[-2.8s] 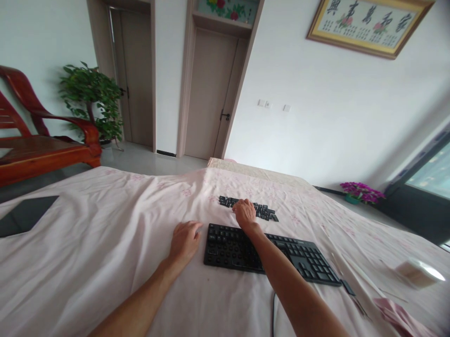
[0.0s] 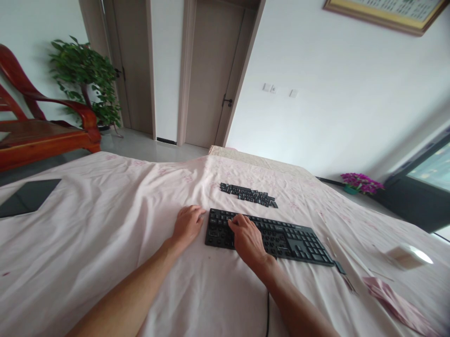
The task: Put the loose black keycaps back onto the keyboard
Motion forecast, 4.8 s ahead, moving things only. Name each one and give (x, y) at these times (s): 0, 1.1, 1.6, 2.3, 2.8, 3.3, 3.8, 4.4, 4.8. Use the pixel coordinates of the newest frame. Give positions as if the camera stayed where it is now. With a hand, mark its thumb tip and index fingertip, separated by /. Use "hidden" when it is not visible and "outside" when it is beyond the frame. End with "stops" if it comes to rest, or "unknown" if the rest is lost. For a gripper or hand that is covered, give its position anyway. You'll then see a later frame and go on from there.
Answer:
right hand: (236, 230)/(228, 226) (245, 198)/(241, 197) (244, 199)/(240, 198) (244, 199)/(240, 199) (241, 201)/(239, 200) (239, 199)/(239, 204) (237, 203)/(236, 202) (241, 197)/(241, 203) (243, 205)/(235, 200)

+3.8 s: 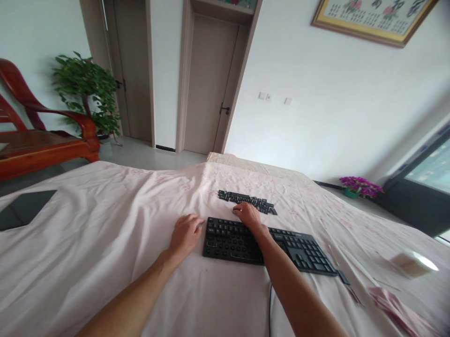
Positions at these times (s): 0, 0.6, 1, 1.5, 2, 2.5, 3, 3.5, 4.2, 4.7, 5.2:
small black keycap: (235, 211) (235, 212) (235, 210) (234, 209) (237, 206) (233, 231) (233, 232) (233, 231) (232, 231) hidden hidden
right hand: (235, 211)/(234, 209) (239, 204)/(239, 210) (241, 213)/(233, 208) (237, 212)/(233, 209) (238, 207)/(236, 205) (235, 235)/(232, 232) (235, 236)/(233, 235) (235, 237)/(233, 236) (239, 242)/(232, 234) (245, 231)/(237, 224) (250, 206)/(245, 204)

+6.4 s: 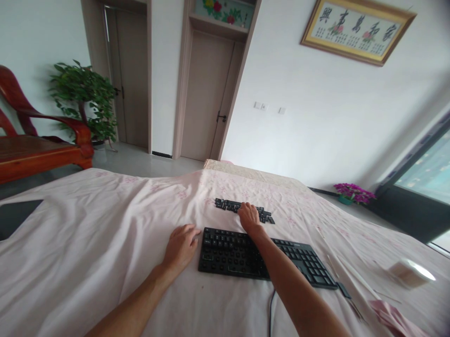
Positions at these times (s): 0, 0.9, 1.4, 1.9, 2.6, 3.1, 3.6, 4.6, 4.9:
small black keycap: (240, 213) (236, 219) (237, 224) (236, 242) (236, 243) (236, 243) hidden hidden hidden
right hand: (242, 212)/(240, 215) (238, 220)/(236, 217) (240, 227)/(236, 224) (239, 247)/(235, 246) (242, 252)/(236, 248) (245, 256)/(234, 246) (258, 228)/(252, 222) (245, 217)/(244, 217) (245, 216)/(244, 216)

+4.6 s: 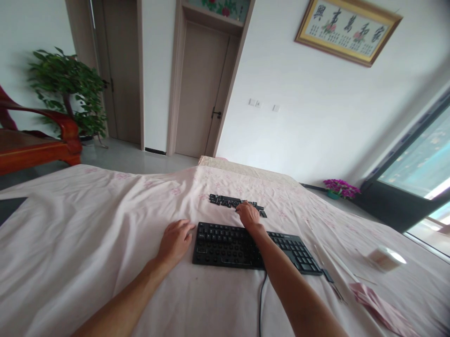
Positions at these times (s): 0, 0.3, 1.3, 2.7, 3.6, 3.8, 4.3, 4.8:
small black keycap: (237, 210) (237, 210) (234, 214) (235, 238) (235, 239) (236, 239) hidden hidden
right hand: (238, 211)/(238, 211) (238, 210)/(238, 210) (235, 216)/(233, 214) (239, 241)/(236, 246) (243, 250)/(234, 242) (243, 250)/(234, 244) (252, 215)/(246, 211) (244, 210)/(242, 212)

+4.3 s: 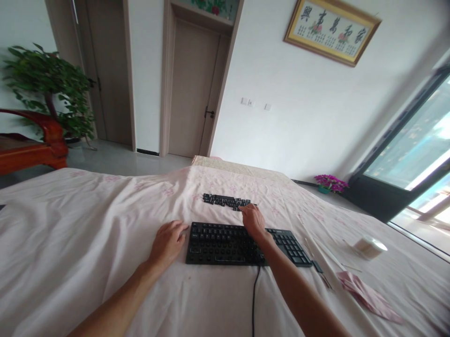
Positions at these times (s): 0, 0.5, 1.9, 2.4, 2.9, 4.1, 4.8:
small black keycap: (235, 208) (235, 208) (226, 227) (225, 229) (223, 229) (235, 237) (233, 236)
right hand: (245, 212)/(239, 209) (237, 208)/(235, 210) (230, 230)/(224, 227) (229, 235)/(224, 232) (228, 235)/(222, 228) (238, 239)/(233, 235) (238, 243)/(232, 238)

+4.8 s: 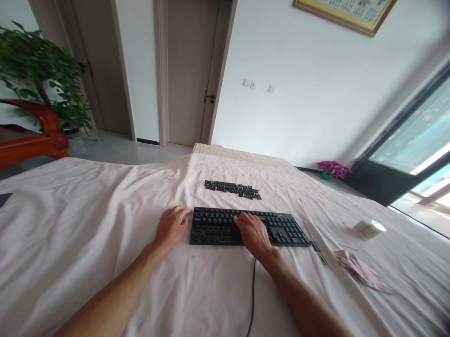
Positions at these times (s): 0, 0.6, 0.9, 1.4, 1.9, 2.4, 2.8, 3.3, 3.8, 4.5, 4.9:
small black keycap: hidden hidden hidden (242, 194) (239, 195) (236, 200) (238, 200) (241, 219) stops
right hand: (240, 225)/(234, 221) (244, 229)/(234, 225) (247, 215)/(240, 214) (243, 192)/(243, 195) (241, 194)/(240, 195) (237, 201)/(236, 200) (240, 201)/(237, 200) (243, 222)/(240, 219) (241, 223)/(241, 226) (248, 230)/(238, 222) (251, 227)/(239, 219)

